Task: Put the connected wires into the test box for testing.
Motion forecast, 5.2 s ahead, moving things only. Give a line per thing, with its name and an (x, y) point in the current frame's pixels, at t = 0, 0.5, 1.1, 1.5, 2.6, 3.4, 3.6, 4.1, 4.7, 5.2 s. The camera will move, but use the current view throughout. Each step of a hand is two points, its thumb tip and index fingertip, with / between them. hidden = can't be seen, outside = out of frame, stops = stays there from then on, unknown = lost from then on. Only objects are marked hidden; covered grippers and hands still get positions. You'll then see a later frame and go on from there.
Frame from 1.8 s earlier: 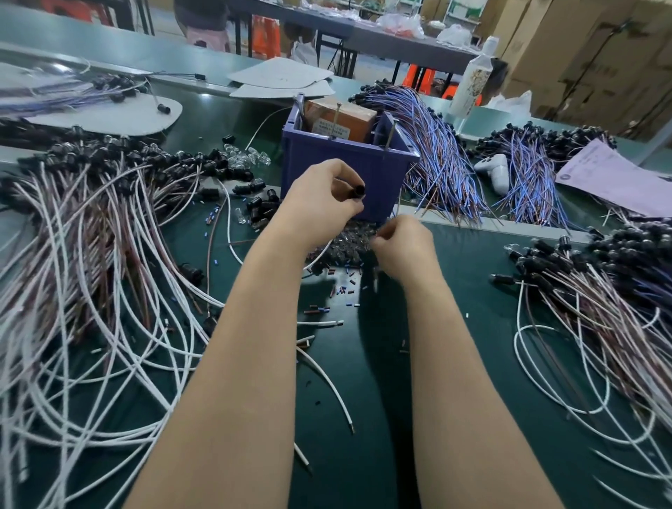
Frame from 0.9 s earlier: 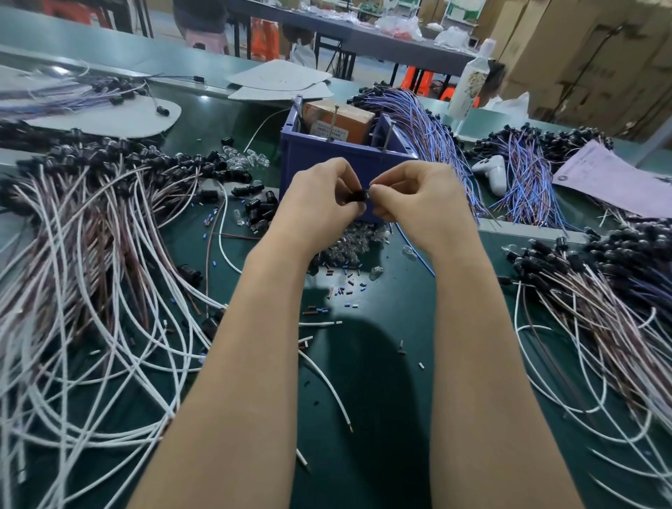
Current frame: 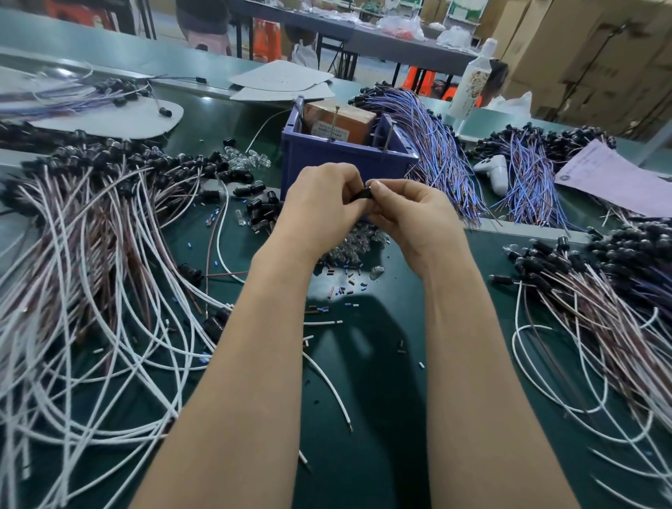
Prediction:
black lamp socket with white and brown wires: (363, 194) (374, 180) (340, 163) (374, 162) (393, 271) (389, 284) (395, 277) (395, 277) (399, 280) (404, 283)
left hand: (369, 198)/(363, 197) (360, 144)/(380, 182) (317, 152)/(340, 164) (365, 166)/(378, 189) (379, 207)/(392, 225) (319, 155)/(322, 160) (325, 156)/(328, 166) (335, 150)/(339, 157) (336, 154)/(340, 159) (347, 155)/(350, 160)
right hand: (368, 187)/(364, 188) (417, 190)/(407, 187) (365, 186)/(349, 201) (389, 181)/(376, 191) (389, 183)/(383, 181) (378, 203)/(375, 202) (376, 184)/(382, 165) (374, 189)/(376, 166) stops

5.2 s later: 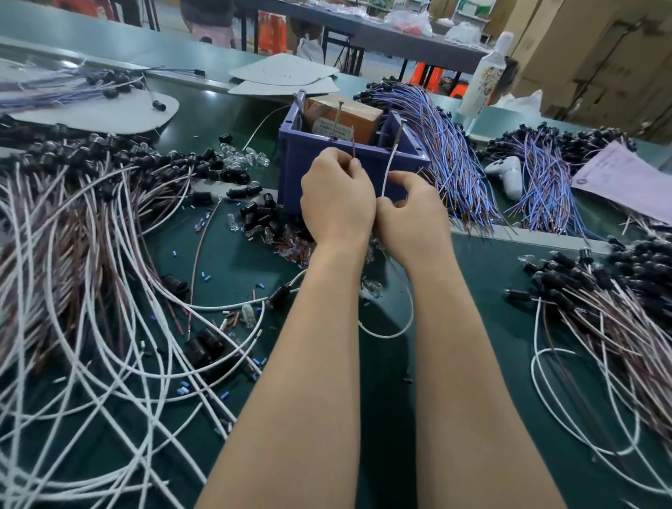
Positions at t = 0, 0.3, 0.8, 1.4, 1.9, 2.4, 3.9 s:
black lamp socket with white and brown wires: (411, 299) (387, 335) (386, 336) (389, 338) (386, 337) (387, 335) (390, 319)
left hand: (350, 156)/(353, 161) (343, 156)/(349, 163) (337, 153)/(345, 163) (335, 153)/(341, 163) (344, 152)/(354, 163) (342, 151)/(350, 159) (400, 187)/(406, 193)
right hand: (380, 198)/(382, 169) (378, 195)/(381, 166) (377, 194)/(379, 167) (379, 197)/(380, 173) (377, 196)/(379, 169) (379, 197)/(380, 168) (429, 173)/(420, 166)

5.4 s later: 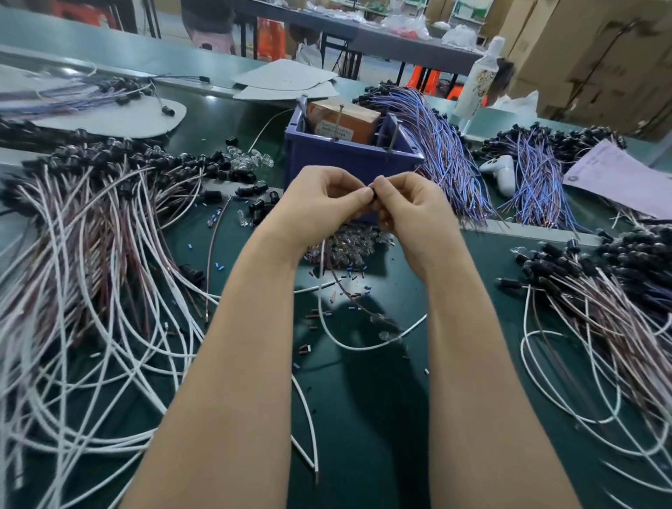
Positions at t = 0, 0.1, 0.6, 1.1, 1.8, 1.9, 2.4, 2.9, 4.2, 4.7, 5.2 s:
black lamp socket with white and brown wires: (321, 289) (307, 289) (305, 287) (298, 283) (310, 286) (309, 285) (305, 286) (301, 283) (294, 294) stops
small clear bulb: (386, 336) (386, 336) (386, 336) (386, 336) (386, 336) (386, 336) (374, 265) (364, 211) (374, 190) hidden hidden
left hand: (369, 191)/(370, 197) (365, 191)/(361, 199) (364, 197)/(360, 204) (349, 200)/(345, 214) (338, 172)/(340, 182) (336, 175)/(337, 186) (333, 184)/(335, 192) (336, 218)/(341, 203) (368, 197)/(368, 201) (366, 201)/(365, 207) (357, 193)/(356, 200)
right hand: (374, 181)/(371, 194) (369, 181)/(368, 191) (366, 184)/(365, 191) (407, 184)/(401, 191) (377, 298)/(362, 301) (365, 303)/(343, 318) (309, 362)/(334, 356) (361, 205)/(367, 210) (375, 188)/(375, 187) (366, 191)/(364, 197) (364, 190)/(363, 201)

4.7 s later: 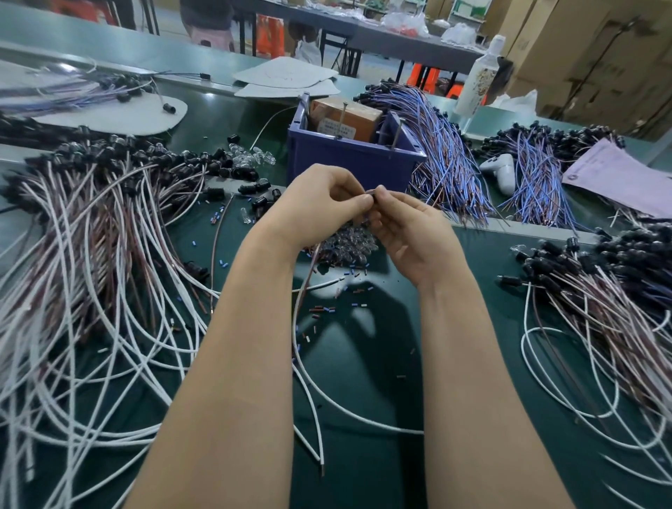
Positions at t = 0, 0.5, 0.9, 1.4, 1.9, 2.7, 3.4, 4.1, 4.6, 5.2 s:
black lamp socket with white and brown wires: (299, 296) (299, 296) (302, 295) (303, 294) (312, 287) (312, 289) (306, 294) (318, 293) (376, 204) (388, 167)
small clear bulb: hidden hidden hidden hidden hidden (365, 183) (378, 179) hidden hidden hidden
left hand: (370, 200)/(369, 206) (360, 192)/(360, 199) (369, 201)/(365, 208) (370, 198)/(365, 209) (345, 195)/(348, 182) (354, 192)/(364, 182) (370, 186)/(374, 181) (382, 188)/(376, 180) (360, 186)/(358, 200) (374, 177)/(382, 190)
right hand: (370, 190)/(368, 196) (368, 189)/(367, 199) (371, 199)/(372, 203) (397, 201)/(401, 208) (362, 255)/(365, 252) (373, 179)/(365, 172) (382, 173)/(378, 170) (392, 168)/(392, 170) (429, 182)/(428, 167) (398, 176)/(387, 187)

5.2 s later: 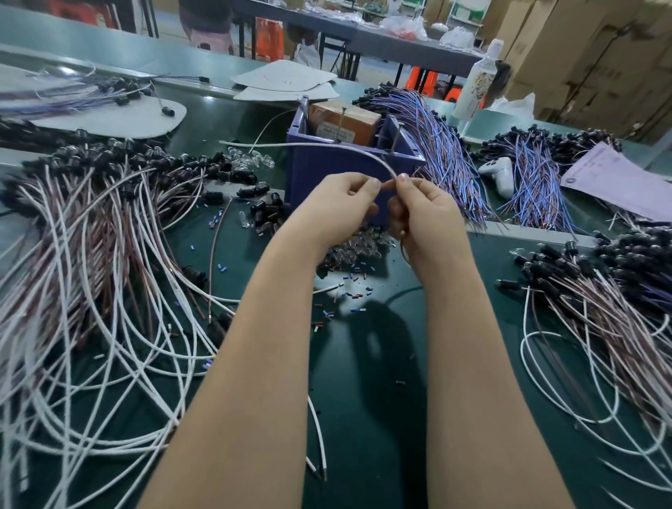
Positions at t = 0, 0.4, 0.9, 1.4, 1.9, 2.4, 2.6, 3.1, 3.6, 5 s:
black lamp socket with white and brown wires: (386, 170) (379, 171) (367, 218) (357, 239) (350, 247) (355, 241) (357, 241) (359, 245) (361, 251) (362, 255)
left hand: (372, 180)/(381, 193) (381, 181)/(385, 181) (337, 148)/(339, 147) (381, 206)/(384, 214) (308, 108)/(312, 107) (324, 138)/(325, 143) (329, 143)/(331, 149) (336, 146)/(340, 151) (331, 146)/(335, 151) (335, 143)/(341, 147)
right hand: (397, 179)/(385, 190) (386, 180)/(376, 188) (378, 223)/(366, 235) (403, 173)/(390, 170) (398, 195)/(396, 197) (391, 180)/(399, 164) (389, 179)/(404, 156) (383, 177)/(388, 157) (386, 182)/(383, 161) (384, 183)/(383, 161)

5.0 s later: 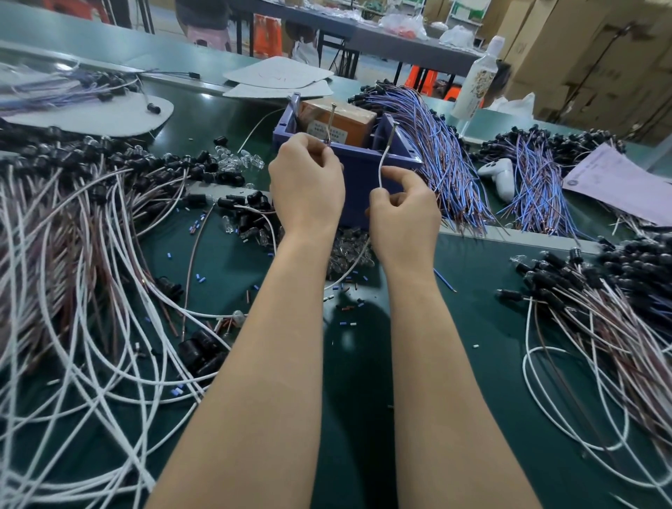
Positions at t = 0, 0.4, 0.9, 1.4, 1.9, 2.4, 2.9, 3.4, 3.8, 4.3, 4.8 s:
black lamp socket with white and brown wires: (354, 264) (354, 265) (354, 265) (355, 265) (355, 264) (354, 264) (364, 283) (318, 276) (320, 271) (323, 290) (291, 291)
left hand: (324, 143)/(331, 148) (325, 144)/(332, 149) (321, 145)/(327, 147) (320, 144)/(326, 147) (322, 144)/(329, 147) (321, 144)/(327, 146) (366, 177)/(370, 182) (278, 217)/(278, 230) (292, 176)/(305, 203) (370, 213)/(374, 222) (359, 221)/(361, 228)
right hand: (378, 187)/(377, 164) (380, 188)/(377, 164) (381, 187)/(379, 166) (379, 189)/(376, 164) (378, 190)/(375, 166) (377, 189)/(374, 165) (414, 189)/(419, 181) (305, 255)/(318, 256) (316, 256)/(328, 263) (375, 192)/(363, 210) (365, 207)/(356, 221)

